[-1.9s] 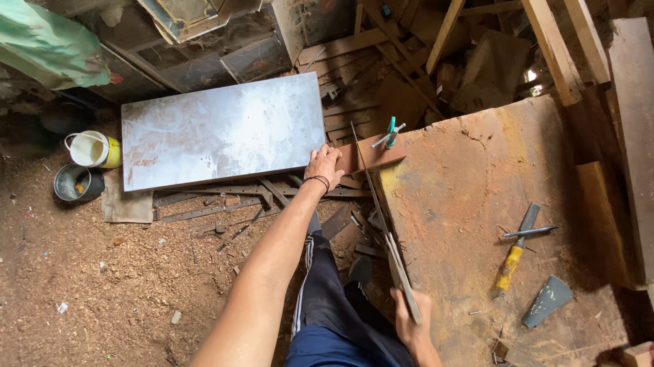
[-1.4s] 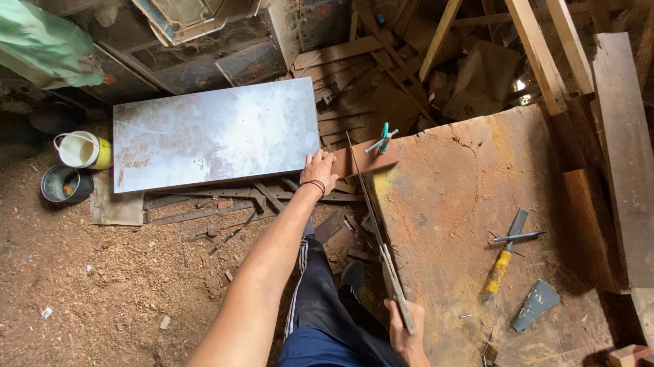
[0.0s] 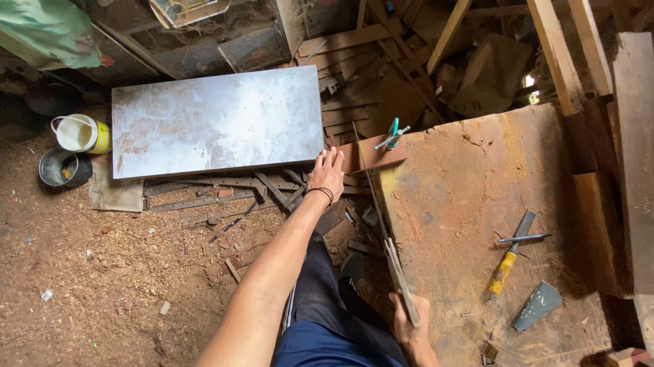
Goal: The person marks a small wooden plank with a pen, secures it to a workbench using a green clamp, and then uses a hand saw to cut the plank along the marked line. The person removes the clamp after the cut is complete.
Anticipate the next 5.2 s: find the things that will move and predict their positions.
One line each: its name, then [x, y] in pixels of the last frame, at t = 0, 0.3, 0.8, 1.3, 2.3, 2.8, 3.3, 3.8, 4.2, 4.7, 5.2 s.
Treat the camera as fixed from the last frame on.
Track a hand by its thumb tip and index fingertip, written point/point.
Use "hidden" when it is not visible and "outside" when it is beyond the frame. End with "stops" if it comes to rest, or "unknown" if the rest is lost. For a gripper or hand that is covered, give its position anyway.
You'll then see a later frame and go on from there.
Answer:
hand saw: [384, 232] [374, 195] [368, 172] [370, 170] [369, 186] [375, 202] [376, 221] [372, 219] [368, 200] [361, 184] [362, 202]
left hand: [341, 175]/[341, 154] [336, 175]/[340, 153] [335, 177]/[339, 158] [334, 175]/[340, 162] [329, 172]/[337, 159] stops
right hand: [396, 292]/[394, 304] [384, 251]/[382, 255] [384, 225]/[380, 231] [383, 220]/[388, 231] [382, 241]/[379, 251] [386, 259]/[386, 275] [387, 275]/[387, 288] [381, 283]/[383, 291] [379, 265]/[379, 280] [372, 245]/[374, 258] [372, 272]/[372, 276]

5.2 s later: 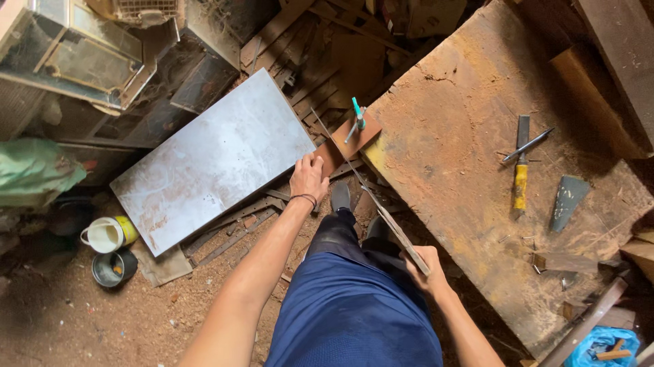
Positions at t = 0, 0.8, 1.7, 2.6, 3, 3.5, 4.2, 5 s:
hand saw: [372, 196] [394, 210] [371, 191] [378, 190] [377, 200] [341, 148] [319, 133] [299, 122]
left hand: [326, 179]/[320, 159] [330, 194]/[317, 158] [330, 196]/[318, 160] [332, 197]/[320, 161] [331, 194]/[320, 162] [326, 183]/[334, 175] [336, 195]/[322, 157] [333, 193]/[326, 158]
right hand: [409, 261]/[411, 265] [433, 267]/[438, 279] [402, 247]/[407, 258] [413, 243]/[410, 240] [421, 250]/[424, 239] [375, 183]/[375, 178] [333, 138]/[331, 132] [305, 118]/[318, 130]

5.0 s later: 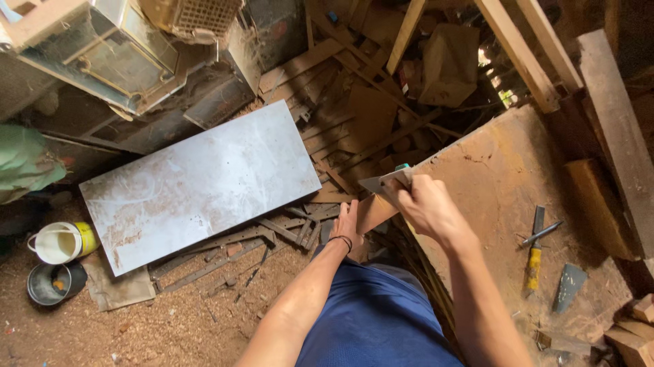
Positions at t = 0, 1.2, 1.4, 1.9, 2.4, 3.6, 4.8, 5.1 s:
hand saw: [386, 186] [383, 175] [396, 175] [399, 180] [419, 116] [437, 122] [474, 161] [474, 161]
green clamp: [404, 167] [404, 167] [404, 167] [404, 167] [404, 167] [386, 167] [385, 160] [380, 158]
left hand: [359, 238]/[357, 203] [359, 237]/[354, 204] [361, 237]/[355, 203] [367, 203]/[369, 187] [393, 200]/[388, 192] [378, 181]/[386, 165] [377, 179]/[374, 175] [373, 176]/[366, 174]
right hand: [398, 185]/[402, 196] [387, 176]/[391, 185] [413, 181]/[405, 183] [403, 176]/[402, 191] [432, 166]/[429, 165] [435, 188]/[441, 173] [384, 176]/[390, 160] [385, 172]/[391, 160]

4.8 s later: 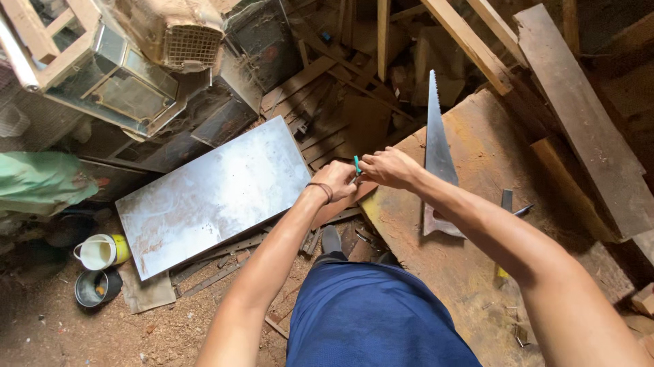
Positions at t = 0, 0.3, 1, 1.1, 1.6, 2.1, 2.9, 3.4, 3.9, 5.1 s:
green clamp: [358, 167] [356, 166] [359, 165] [358, 163] [355, 169] [352, 175] [355, 176] [357, 178] [355, 180] [353, 164]
left hand: [353, 185]/[351, 182] [353, 184]/[348, 183] [354, 188]/[347, 185] [354, 188]/[347, 185] [335, 191]/[358, 163] [346, 177]/[357, 169] [353, 177]/[352, 172] [355, 175]/[346, 170] [353, 177]/[345, 174] [373, 155]/[371, 157]
right hand: [361, 183]/[366, 167] [364, 180]/[369, 168] [360, 182]/[371, 171] [360, 183]/[370, 172] [352, 186]/[371, 165] [342, 186]/[335, 196] [355, 178]/[351, 186] [354, 182]/[353, 188] [351, 181]/[351, 188] [346, 182]/[355, 192]

